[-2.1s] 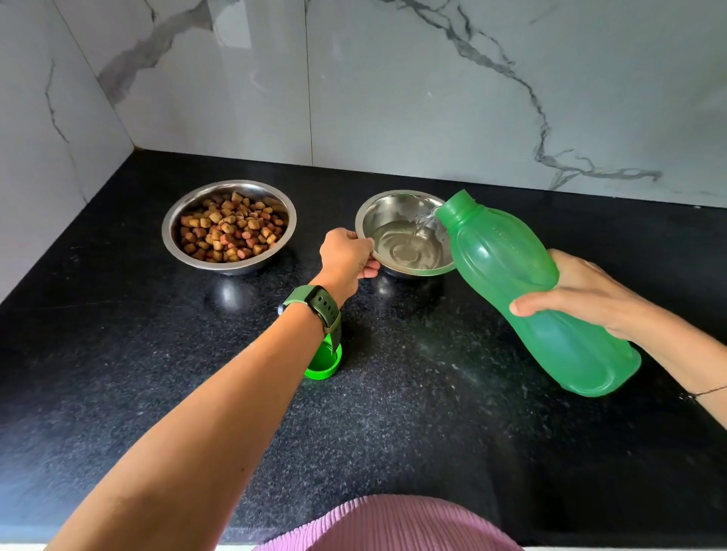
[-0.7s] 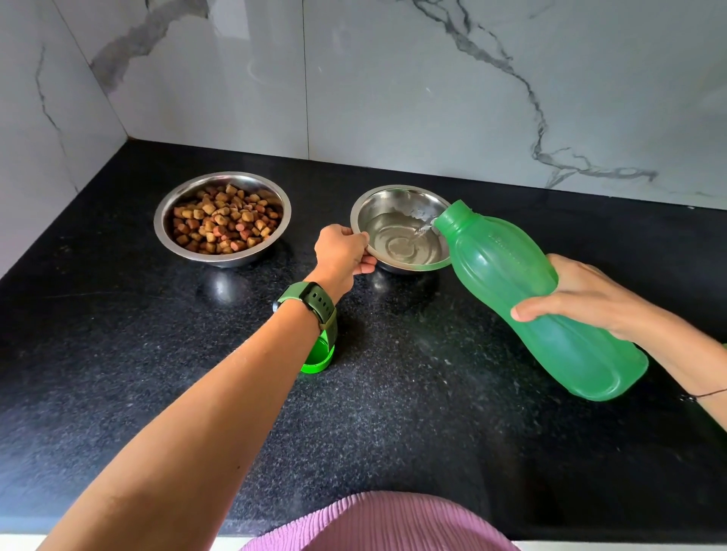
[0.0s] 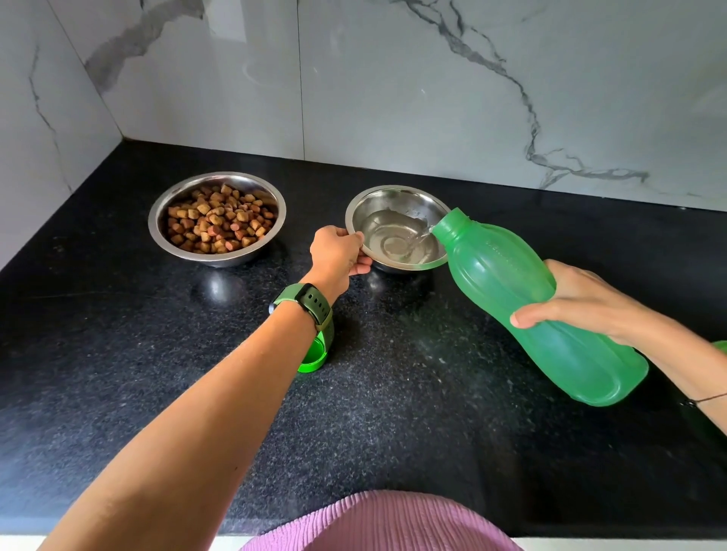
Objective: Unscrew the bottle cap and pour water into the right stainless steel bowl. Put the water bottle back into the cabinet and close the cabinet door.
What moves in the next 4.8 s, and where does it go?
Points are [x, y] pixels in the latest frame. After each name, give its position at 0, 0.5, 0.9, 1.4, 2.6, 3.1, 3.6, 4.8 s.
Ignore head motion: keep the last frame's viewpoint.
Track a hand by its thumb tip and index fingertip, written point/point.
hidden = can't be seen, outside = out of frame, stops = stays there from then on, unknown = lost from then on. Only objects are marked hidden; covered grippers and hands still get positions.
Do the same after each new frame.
green plastic water bottle: [537, 308] [540, 307] [544, 311] [541, 311] [480, 265] [441, 273] [442, 281] [443, 286]
green bottle cap: [312, 356] [312, 356] [312, 356] [312, 356] [312, 356] [320, 359] [512, 139] [557, 218]
steel bowl of water: [398, 228] [399, 228] [400, 229] [405, 229] [436, 280] stops
left hand: [356, 233]/[357, 238] [356, 233]/[358, 239] [357, 234]/[357, 238] [356, 233]/[358, 240] [355, 297]/[332, 258] [341, 344]/[322, 305] [498, 147]/[463, 96] [494, 168]/[496, 155]
right hand: [509, 324]/[519, 294] [513, 324]/[523, 293] [514, 329]/[526, 297] [514, 328]/[524, 296] [454, 308]/[479, 255] [402, 316]/[453, 264] [404, 325]/[448, 270] [408, 329]/[447, 269]

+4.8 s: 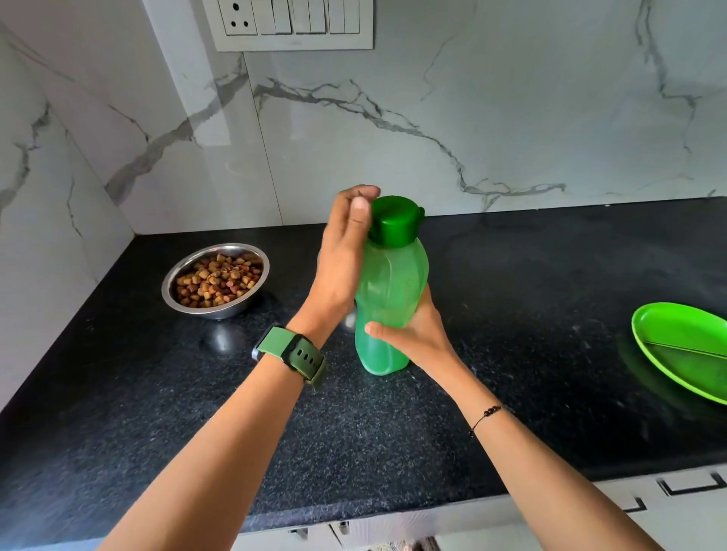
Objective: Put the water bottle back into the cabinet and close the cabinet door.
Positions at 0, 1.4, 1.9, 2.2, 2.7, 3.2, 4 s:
green plastic water bottle: [390, 293] [393, 297] [394, 299] [393, 295] outside hidden outside
green bottle cap: [394, 220] [393, 221] [392, 220] [395, 209] hidden hidden outside
left hand: [375, 201]/[381, 194] [392, 228]/[370, 193] [420, 237]/[394, 198] [422, 229]/[400, 181] outside unknown
right hand: [365, 328]/[394, 282] [367, 327]/[395, 279] [368, 328]/[395, 278] [370, 321]/[396, 275] outside unknown

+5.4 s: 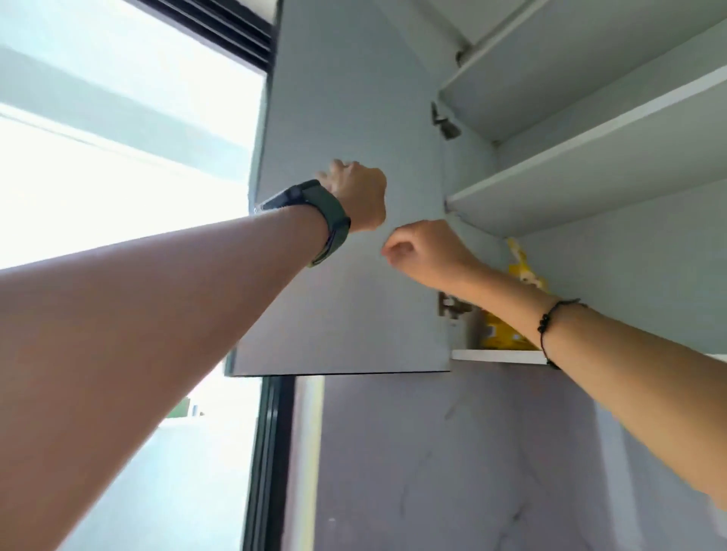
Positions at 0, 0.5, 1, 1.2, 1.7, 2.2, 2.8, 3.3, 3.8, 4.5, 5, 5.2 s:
cabinet door with WS 19 label: [346, 193] [345, 184] [479, 212] [550, 211] [599, 219] [579, 234] [580, 208] stops
left hand: [361, 203]/[365, 197] [280, 203]/[270, 203] [523, 146]/[517, 101] [652, 165]/[603, 92] outside/[713, 132] outside outside unknown
right hand: [394, 250]/[385, 253] [222, 335]/[249, 328] [494, 321]/[510, 332] [646, 330]/[631, 327] outside outside outside unknown

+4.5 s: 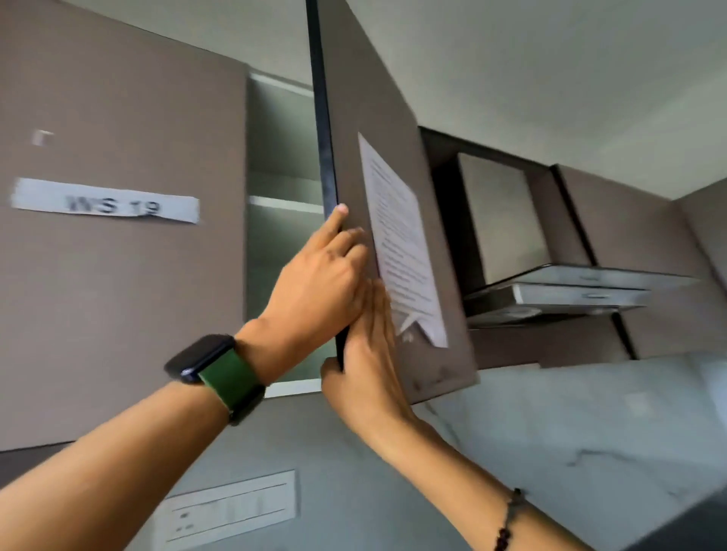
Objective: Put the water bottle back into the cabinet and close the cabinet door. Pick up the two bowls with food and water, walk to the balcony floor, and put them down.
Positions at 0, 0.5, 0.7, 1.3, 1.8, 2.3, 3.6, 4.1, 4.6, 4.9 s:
cabinet door with instruction sheet: [389, 216] [361, 250] [363, 262] [354, 389] hidden hidden hidden hidden hidden hidden
left hand: [360, 275]/[348, 273] [275, 323]/[280, 290] [260, 347]/[266, 310] [242, 468]/[250, 417] outside outside unknown
right hand: [333, 359]/[360, 279] [245, 369]/[281, 332] [241, 385]/[272, 348] [242, 513]/[254, 458] outside outside unknown

